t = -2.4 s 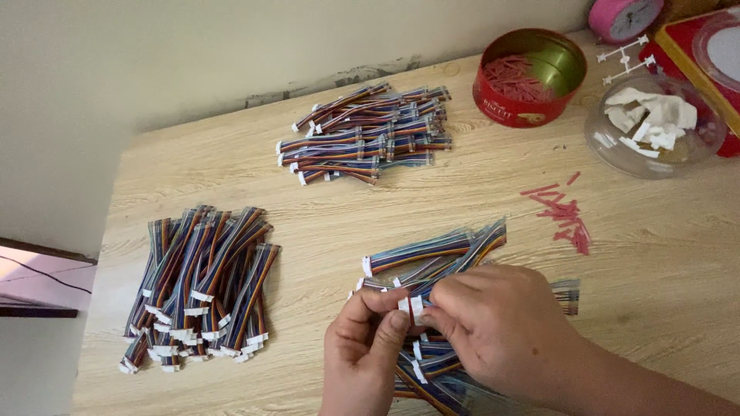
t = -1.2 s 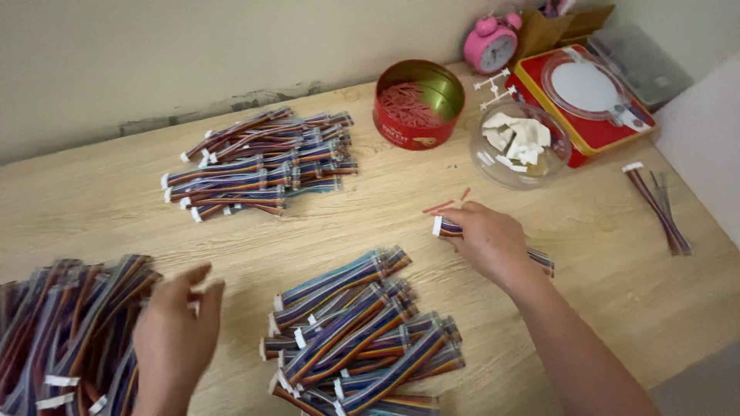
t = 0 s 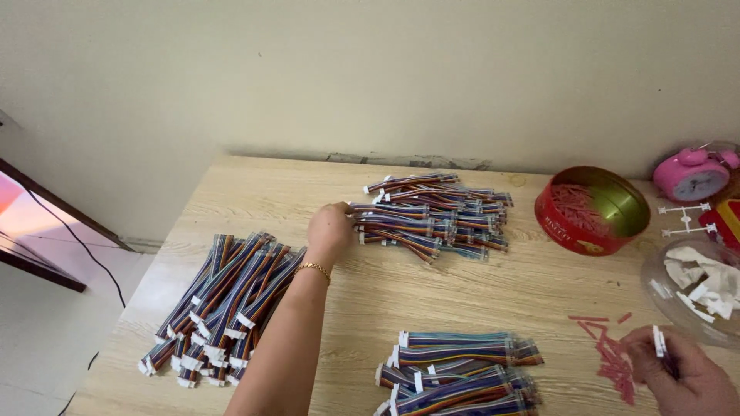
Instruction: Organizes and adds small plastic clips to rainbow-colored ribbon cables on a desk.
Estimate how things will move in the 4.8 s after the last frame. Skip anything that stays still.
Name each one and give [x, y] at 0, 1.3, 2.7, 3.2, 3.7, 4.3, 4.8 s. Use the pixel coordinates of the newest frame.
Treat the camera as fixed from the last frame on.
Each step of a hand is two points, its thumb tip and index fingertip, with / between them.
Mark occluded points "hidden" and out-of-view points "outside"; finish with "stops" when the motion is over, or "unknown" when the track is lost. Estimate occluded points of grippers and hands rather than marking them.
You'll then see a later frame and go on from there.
rainbow ribbon cable with white connector: [671, 367] outside [547, 409] outside outside outside outside
rainbow ribbon cable with white connector: [391, 210] [509, 342] [531, 372] [552, 391] [529, 387] [531, 390] [547, 396]
small red plastic clip: [619, 344] [490, 391] [477, 373] hidden hidden hidden hidden
left hand: [348, 219]/[348, 210] [425, 338]/[423, 310] [461, 370]/[467, 353] [469, 380]/[468, 363] [462, 374]/[461, 349] [470, 382]/[465, 359] [467, 383]/[469, 369]
right hand: [632, 349]/[630, 344] outside/[496, 372] [483, 411]/[481, 363] outside/[481, 375] [480, 413]/[476, 374] [478, 412]/[485, 370] outside/[479, 384]

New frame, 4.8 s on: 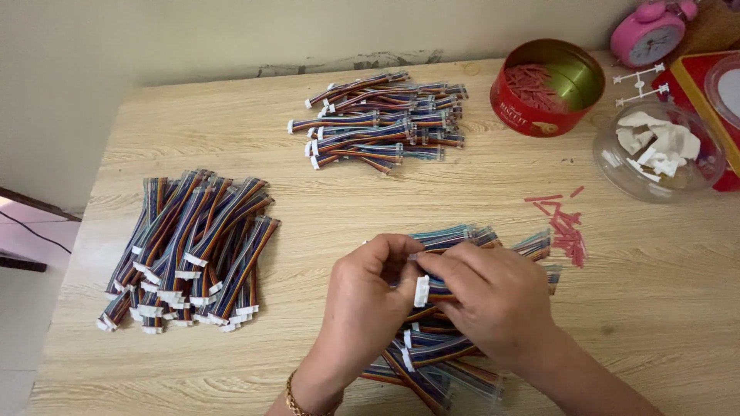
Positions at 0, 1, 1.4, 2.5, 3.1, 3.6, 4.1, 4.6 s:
rainbow ribbon cable with white connector: [486, 287] [482, 286] [482, 288] [513, 282] [492, 264] [482, 272] [485, 272] [488, 273]
rainbow ribbon cable with white connector: [483, 253] [477, 255] [479, 257] [450, 244] [464, 243] [461, 245] [468, 247] [460, 259]
right hand: [437, 301]/[424, 258] [434, 298]/[427, 256] [436, 295]/[428, 256] [440, 275]/[463, 278] [436, 284]/[426, 235] [442, 293]/[418, 254] [442, 288]/[430, 251] [442, 293]/[440, 258]

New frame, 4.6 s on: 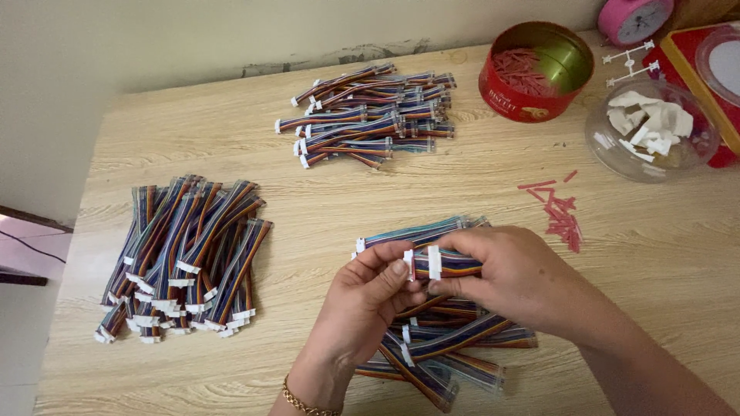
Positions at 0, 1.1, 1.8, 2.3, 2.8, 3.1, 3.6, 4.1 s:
rainbow ribbon cable with white connector: [480, 265] [549, 249] [468, 283] [462, 266] [465, 269] [464, 275] stops
rainbow ribbon cable with white connector: [451, 252] [448, 263] [457, 192] [448, 190] [455, 194] [465, 195] [481, 194] [471, 197]
small red plastic clip: [413, 265] hidden [386, 235] [394, 246] [397, 254] [397, 253] [399, 257] hidden
left hand: [400, 262]/[410, 250] [382, 256]/[393, 247] [369, 232]/[380, 226] [380, 247]/[390, 236] [384, 251]/[393, 245] [382, 251]/[394, 243] [386, 258]/[391, 248] [401, 264]/[404, 254]
right hand: [434, 287]/[431, 252] [499, 264]/[504, 261] [421, 285]/[411, 258] [410, 269]/[407, 243] [418, 278]/[416, 251] [416, 286]/[409, 251] [414, 289]/[417, 255] [414, 291]/[427, 261]

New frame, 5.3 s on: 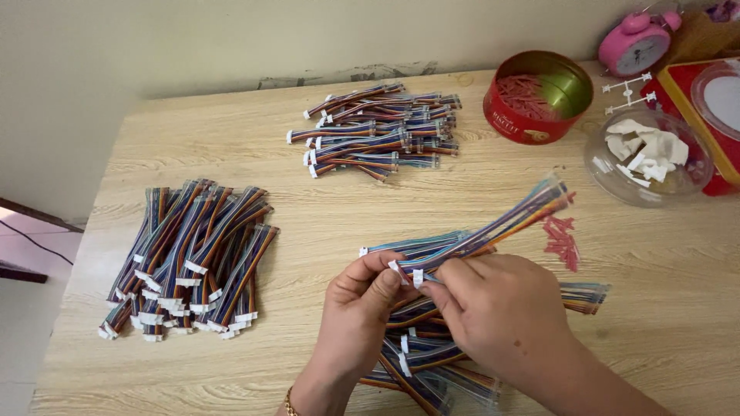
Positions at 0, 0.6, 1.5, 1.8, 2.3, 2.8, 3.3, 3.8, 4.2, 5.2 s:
rainbow ribbon cable with white connector: [511, 289] [504, 302] [472, 299] [471, 299] [473, 295] [475, 295] [477, 293] [520, 297] [523, 291] [501, 279]
rainbow ribbon cable with white connector: [486, 236] [483, 227] [486, 222] [481, 221] [476, 214] [476, 213] [485, 225] [489, 238] [488, 242] [439, 281]
small red plastic clip: [402, 273] [397, 269] [404, 274] [407, 278] [409, 278] [410, 278] [410, 276] [409, 277] [413, 283] hidden
left hand: [394, 271]/[403, 260] [385, 262]/[398, 254] [390, 273]/[398, 261] [398, 282]/[404, 268] [396, 278]/[404, 265] [397, 279]/[403, 266] [396, 276]/[403, 263] [397, 278]/[405, 263] [404, 286]/[411, 273] [330, 212]/[322, 201]
right hand: [429, 290]/[455, 291] [430, 313]/[439, 282] [424, 301]/[430, 274] [426, 298]/[429, 277] [424, 297]/[429, 279] [428, 299]/[426, 276] [426, 302]/[423, 281] [442, 291]/[458, 283] [436, 296]/[458, 293] [464, 274]/[469, 272]

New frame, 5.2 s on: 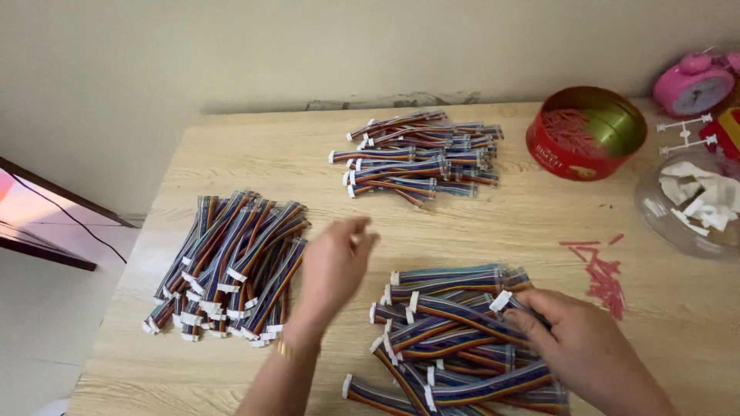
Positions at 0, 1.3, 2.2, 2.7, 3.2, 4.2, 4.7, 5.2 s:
rainbow ribbon cable with white connector: [546, 326] [501, 315] [454, 293] [473, 273] [491, 271] [509, 305] [515, 313] [520, 318]
small red plastic clip: hidden hidden hidden [611, 236] [452, 302] hidden hidden hidden
left hand: [373, 236]/[365, 224] [448, 302]/[451, 297] [402, 305]/[403, 288] [404, 286]/[411, 274] [415, 291]/[416, 272] [435, 310]/[432, 287] [434, 311]/[439, 297] [441, 319]/[432, 281]
right hand: [505, 315]/[510, 313] [502, 322]/[504, 327] [565, 233]/[571, 235] [612, 232]/[610, 228] [468, 320]/[455, 296] [442, 337]/[435, 300] [447, 332]/[446, 303] [453, 340]/[445, 309]

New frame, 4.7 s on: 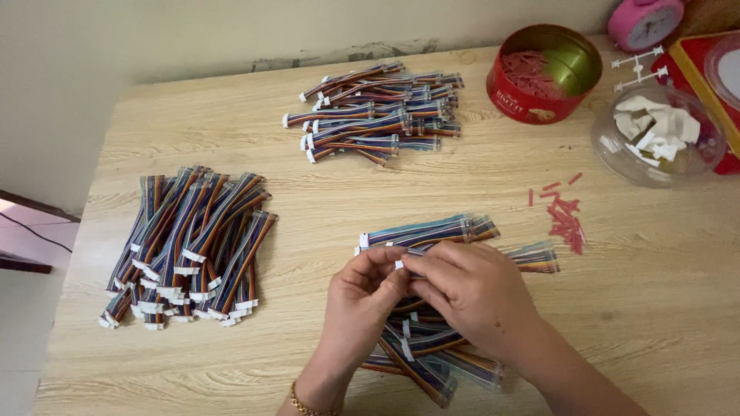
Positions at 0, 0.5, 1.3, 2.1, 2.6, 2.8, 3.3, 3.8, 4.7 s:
rainbow ribbon cable with white connector: [479, 261] [483, 265] [469, 268] [466, 264] [463, 266] [465, 266] [465, 264] [463, 265] [470, 262]
left hand: [400, 270]/[404, 255] [407, 277]/[396, 239] [403, 270]/[383, 243] [398, 268]/[382, 239] [391, 263]/[382, 243] [390, 261]/[383, 244] [392, 261]/[390, 246] [395, 262]/[401, 259] [401, 262]/[409, 261]

